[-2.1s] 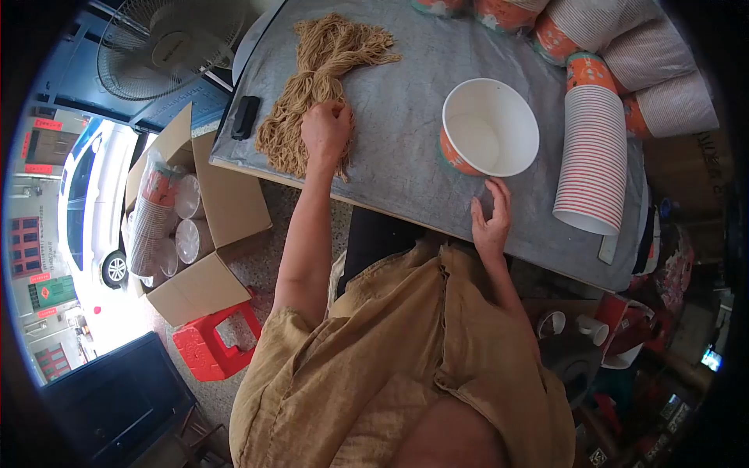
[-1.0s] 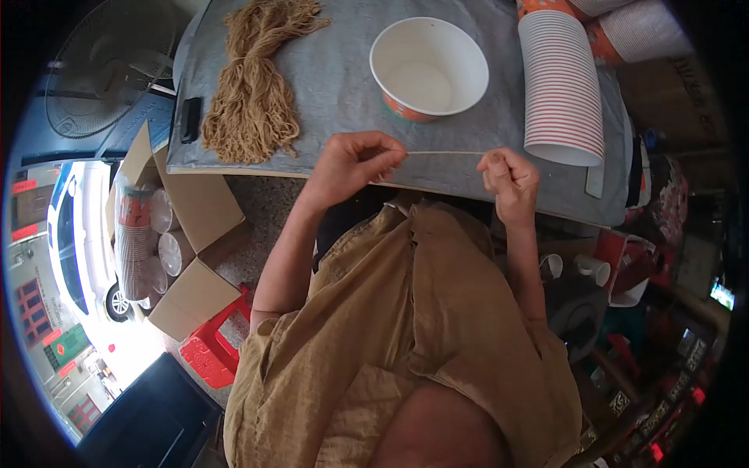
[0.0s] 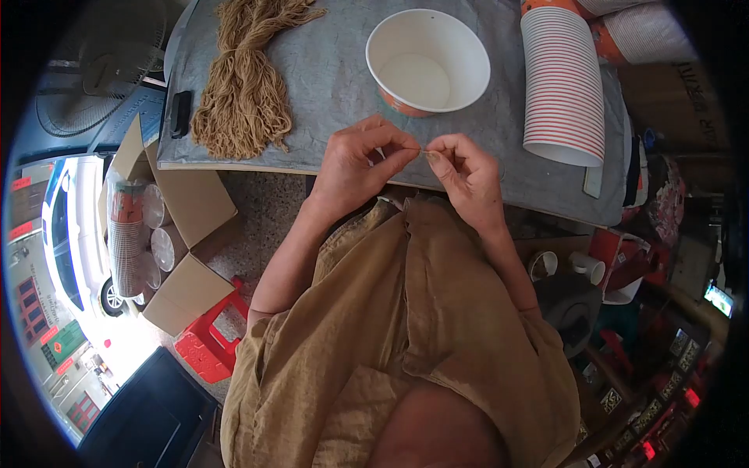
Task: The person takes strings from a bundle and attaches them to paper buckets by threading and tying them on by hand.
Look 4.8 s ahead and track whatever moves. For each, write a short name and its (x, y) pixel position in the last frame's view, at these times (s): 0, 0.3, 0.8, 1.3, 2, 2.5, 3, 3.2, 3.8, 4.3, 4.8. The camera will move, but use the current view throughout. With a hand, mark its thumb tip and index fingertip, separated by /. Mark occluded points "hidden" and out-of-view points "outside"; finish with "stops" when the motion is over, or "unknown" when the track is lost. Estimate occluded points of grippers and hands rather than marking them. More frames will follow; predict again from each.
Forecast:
white and orange paper bucket: (427, 63) (427, 63) (427, 63) (427, 63) (442, 112) (444, 111) (443, 107) (433, 93) (431, 80) stops
single tan string: (425, 151) (428, 155) (437, 145) (455, 134) (444, 157) (442, 158) (438, 158) (439, 149) (468, 132) (449, 139) (474, 151)
left hand: (412, 155)/(412, 147) (417, 155)/(412, 157) (425, 145)/(421, 150) (412, 113)/(409, 100) (391, 170)/(409, 160) (393, 168)/(411, 158) (393, 163)/(408, 154) (398, 151)/(408, 141) (418, 137)/(436, 127) (423, 139)/(438, 130) (468, 153)/(486, 143)
right hand: (432, 157)/(431, 151) (437, 157)/(435, 155) (449, 147)/(445, 144) (464, 135)/(463, 136) (454, 153)/(458, 156) (454, 154)/(460, 158) (448, 157)/(453, 158) (450, 146)/(449, 145) (484, 131)/(486, 113) (446, 147)/(443, 153) (476, 165)/(475, 171)

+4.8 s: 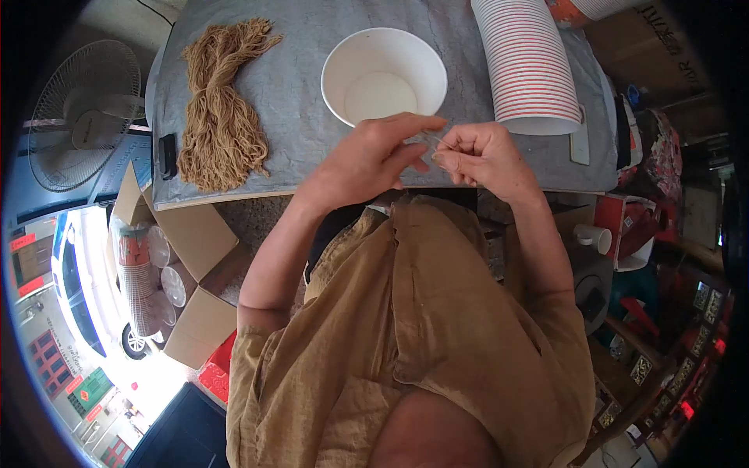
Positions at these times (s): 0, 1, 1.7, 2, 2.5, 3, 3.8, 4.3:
single tan string: (433, 140) (441, 125) (432, 126) (429, 127) (423, 128) (418, 120) stops
left hand: (423, 144)/(440, 129) (426, 128)/(433, 135) (417, 127)/(421, 127) (416, 131)/(420, 126) (412, 133)/(411, 122) (402, 119)/(404, 113) (409, 126)/(410, 122) (411, 128)/(413, 125)
right hand: (438, 153)/(438, 160) (459, 120)/(462, 115) (445, 111)/(438, 116) (434, 110)/(429, 116) (427, 118)/(425, 127) (434, 126)/(433, 117) (423, 132)/(425, 126) (422, 129)/(422, 128)

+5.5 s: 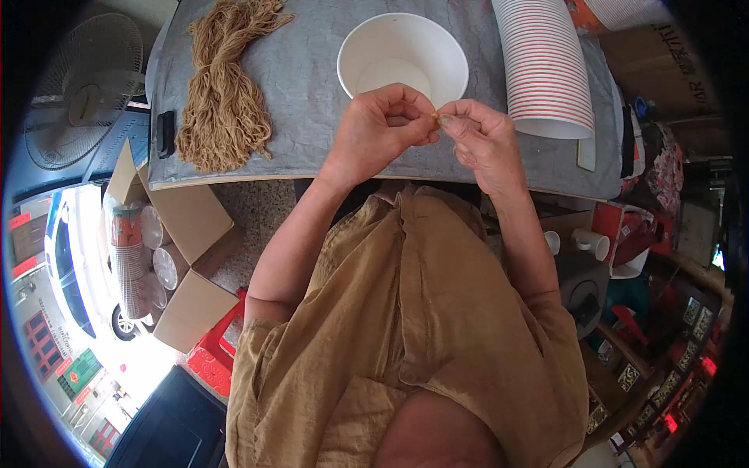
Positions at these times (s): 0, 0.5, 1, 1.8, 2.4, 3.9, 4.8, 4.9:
left hand: (434, 120)/(433, 119) (431, 125)/(430, 121) (431, 130)/(429, 127) (432, 125)/(428, 124) (432, 126)/(434, 124) (427, 113)/(430, 117) (427, 111)/(428, 102) (427, 112)/(426, 99)
right hand: (445, 120)/(439, 117) (442, 127)/(440, 123) (442, 125)/(438, 126) (451, 122)/(444, 124) (443, 123)/(440, 125) (437, 124)/(439, 117) (451, 118)/(453, 106) (444, 122)/(448, 110)

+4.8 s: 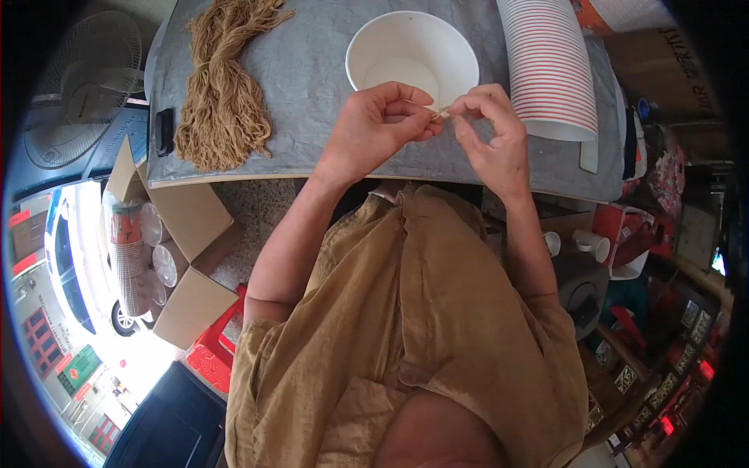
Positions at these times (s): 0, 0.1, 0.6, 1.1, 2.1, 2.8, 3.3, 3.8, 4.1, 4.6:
single tan string: (440, 113) (441, 112) (446, 106) (452, 113) (454, 121) (457, 128) stops
left hand: (430, 113)/(431, 103) (429, 113)/(429, 100) (431, 113)/(425, 92) (432, 111)/(427, 89) (444, 120)/(439, 95) stops
right hand: (454, 120)/(456, 108) (447, 124)/(451, 112) (454, 114)/(457, 106) (500, 115)/(502, 103) (464, 130)/(466, 125) (472, 139)/(472, 133) (485, 142)/(493, 125) (483, 135)/(488, 132) (470, 139)/(476, 127) (494, 122)/(484, 120)

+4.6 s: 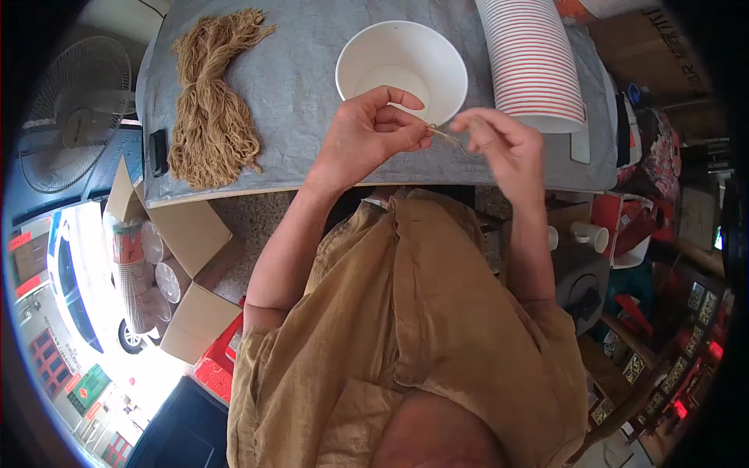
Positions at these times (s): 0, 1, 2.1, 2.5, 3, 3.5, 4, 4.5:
single tan string: (441, 132) (439, 136) (444, 132) (441, 126) (438, 122) (437, 126) (431, 125) (425, 122)
left hand: (422, 127)/(420, 107) (423, 130)/(431, 118) (433, 130)/(434, 138) (424, 124)/(431, 127) (419, 125)/(428, 124) (423, 134)/(430, 126) (421, 132)/(421, 115) (417, 132)/(415, 114)
right hand: (472, 122)/(462, 121) (455, 134)/(455, 137) (457, 131)/(451, 140) (458, 124)/(454, 124) (451, 116)/(451, 117) (438, 105)/(435, 114) (435, 108)/(431, 117) (429, 113)/(430, 126)

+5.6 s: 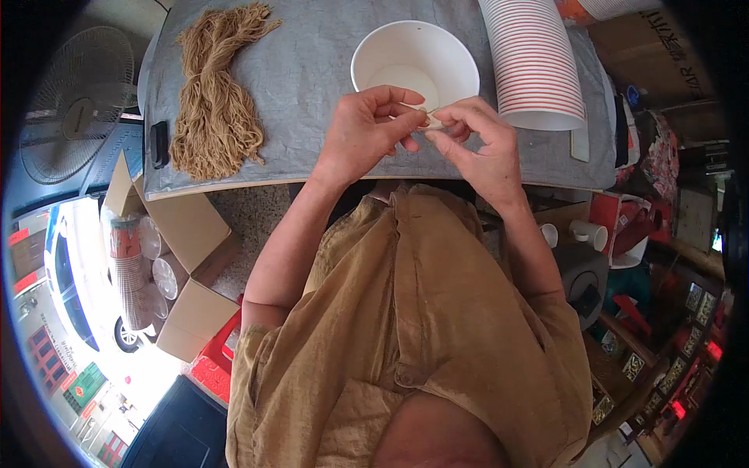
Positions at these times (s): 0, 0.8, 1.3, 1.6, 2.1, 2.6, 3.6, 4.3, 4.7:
single tan string: (426, 117) (431, 113) (428, 113) (430, 113) (437, 115) (440, 120) (436, 122) (435, 120) (444, 116)
left hand: (421, 115)/(418, 106) (423, 117)/(424, 115) (422, 117)/(421, 112) (422, 117)/(424, 115) (430, 124)/(431, 119) (429, 125)/(432, 121) (430, 124)/(426, 123) (430, 122)/(426, 120) (433, 124)/(435, 118)
right hand: (437, 132)/(441, 114) (438, 121)/(442, 117) (435, 122)/(439, 117) (435, 123)/(438, 119) (441, 117)/(439, 121) (450, 107)/(442, 112) (441, 123)/(439, 121) (444, 116)/(436, 118) (452, 111)/(441, 113)

